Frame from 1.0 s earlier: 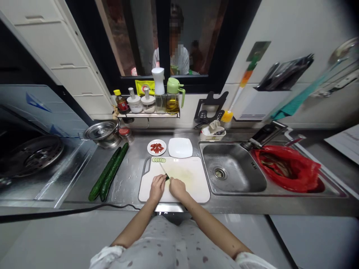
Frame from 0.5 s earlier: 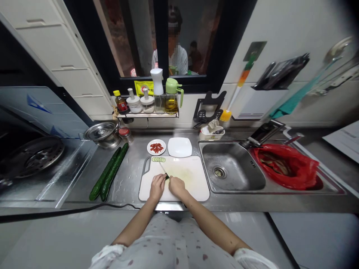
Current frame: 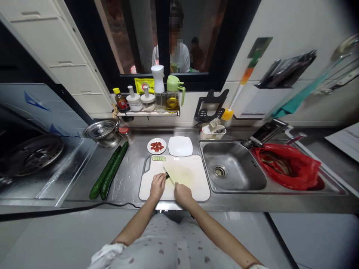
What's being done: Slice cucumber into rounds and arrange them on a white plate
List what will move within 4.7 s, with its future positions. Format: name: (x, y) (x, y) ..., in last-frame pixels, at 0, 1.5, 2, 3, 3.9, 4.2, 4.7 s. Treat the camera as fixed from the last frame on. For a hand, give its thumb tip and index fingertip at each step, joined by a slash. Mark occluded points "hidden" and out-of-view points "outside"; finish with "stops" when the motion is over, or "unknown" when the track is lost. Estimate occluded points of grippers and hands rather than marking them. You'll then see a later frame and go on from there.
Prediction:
kitchen knife with black handle: (173, 184) (181, 185) (185, 183) (186, 186) (192, 186) stops
round cucumber slice: hidden hidden hidden (173, 174) (165, 160) stops
right hand: (177, 189)/(176, 188) (186, 190)/(185, 190) (189, 186)/(184, 182) (189, 188)/(185, 182) (195, 191)/(192, 183) stops

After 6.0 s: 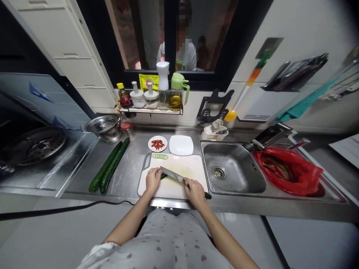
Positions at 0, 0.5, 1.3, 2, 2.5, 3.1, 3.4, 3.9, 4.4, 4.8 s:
kitchen knife with black handle: (183, 180) (177, 175) (171, 177) (173, 182) (173, 182) (169, 175) (168, 174) (166, 173) (169, 177) (172, 181)
left hand: (160, 171)/(161, 170) (165, 177)/(165, 172) stops
right hand: (187, 186)/(183, 180) (179, 179)/(179, 180) (173, 179)/(174, 180) (177, 186)/(176, 186) (177, 186)/(176, 186) (172, 179)/(170, 178) (170, 177)/(169, 176) (169, 176)/(168, 175) (173, 182)/(171, 180) (175, 185)/(174, 184)

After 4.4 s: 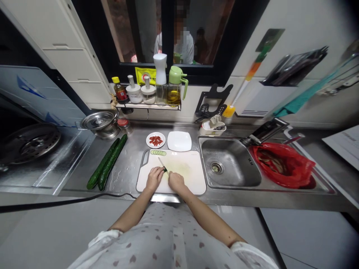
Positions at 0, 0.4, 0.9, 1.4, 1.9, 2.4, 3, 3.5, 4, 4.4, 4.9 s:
kitchen knife with black handle: (168, 173) (171, 176) (166, 169) (170, 176) (169, 172) (167, 170) (171, 177) (168, 171) (171, 175) (179, 174) (183, 173)
left hand: (163, 171)/(165, 168) (163, 172)/(165, 167) (163, 172)/(165, 168) (163, 172)/(165, 168) (163, 172)/(166, 168) (163, 172)/(166, 168) (163, 172)/(166, 168) (163, 172)/(166, 168) (163, 171)/(165, 168) (158, 168)/(158, 164) (164, 159)/(164, 157)
right hand: (172, 177)/(170, 176) (174, 181)/(173, 180) (168, 173)/(167, 171) (174, 180)/(173, 180) (171, 176)/(170, 176) (170, 174)/(169, 173) (175, 181)/(174, 180) (170, 175)/(169, 173) (174, 179)/(173, 178) (184, 179)/(182, 178) (187, 173)/(183, 168)

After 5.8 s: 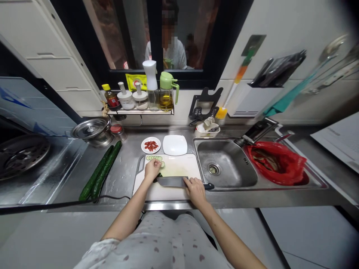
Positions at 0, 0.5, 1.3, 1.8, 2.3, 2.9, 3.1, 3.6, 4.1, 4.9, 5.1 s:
kitchen knife with black handle: (183, 182) (188, 183) (188, 182) (187, 177) (182, 171) (171, 175) (169, 177) (166, 178) (166, 178) (169, 184) (167, 182)
left hand: (160, 163)/(160, 164) (159, 159)/(160, 158) (160, 157)/(161, 157) (152, 158)/(153, 156) (152, 172)/(154, 171) (157, 177)/(159, 174) stops
right hand: (188, 185)/(184, 179) (192, 186)/(189, 180) (193, 186)/(189, 179) (192, 182)/(188, 175) (186, 175)/(183, 171) (175, 180)/(175, 179) (172, 180)/(172, 180) (169, 182)/(169, 182) (169, 183)/(169, 183) (173, 188)/(172, 188) (171, 186)/(170, 185)

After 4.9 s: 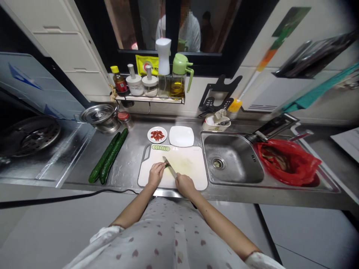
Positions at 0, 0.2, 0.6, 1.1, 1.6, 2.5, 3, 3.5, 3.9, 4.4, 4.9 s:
kitchen knife with black handle: (174, 174) (173, 172) (169, 165) (172, 172) (170, 168) (168, 167) (170, 170) (166, 163) (167, 164) (171, 172) (176, 171)
right hand: (178, 178)/(177, 178) (176, 176)/(175, 175) (172, 169)/(171, 168) (176, 176)/(174, 176) (174, 172)/(172, 172) (172, 171)/(170, 169) (174, 174)/(172, 173) (168, 166)/(167, 165) (170, 168)/(169, 167) (175, 175)/(174, 174) (181, 176)/(179, 174)

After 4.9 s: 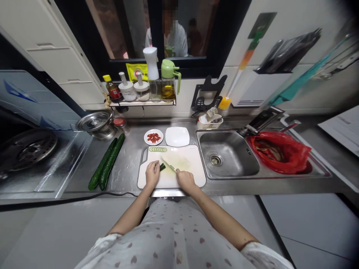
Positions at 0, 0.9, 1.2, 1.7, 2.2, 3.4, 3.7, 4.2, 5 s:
kitchen knife with black handle: (174, 170) (177, 170) (178, 171) (184, 175) (189, 175) (190, 167) (187, 166) (190, 167) (191, 166)
short cucumber piece: (161, 167) hidden hidden (161, 167) (161, 167) (162, 165) (162, 167) (142, 151) (133, 146)
round cucumber slice: (172, 167) (170, 167) (170, 167) (164, 154) (167, 150) stops
left hand: (159, 165)/(160, 161) (169, 166)/(168, 162) (171, 167)/(170, 165) (163, 153)/(163, 152) (165, 150)/(165, 148) (166, 166)/(163, 161) (163, 170)/(164, 165) (145, 151)/(141, 148) (136, 147)/(133, 145)
right hand: (180, 175)/(177, 173) (181, 171)/(176, 166) (182, 171)/(177, 167) (188, 175)/(184, 171) (192, 177)/(189, 172) (194, 171)/(191, 167) (191, 170)/(189, 167) (193, 170)/(191, 168) (194, 169)/(192, 166)

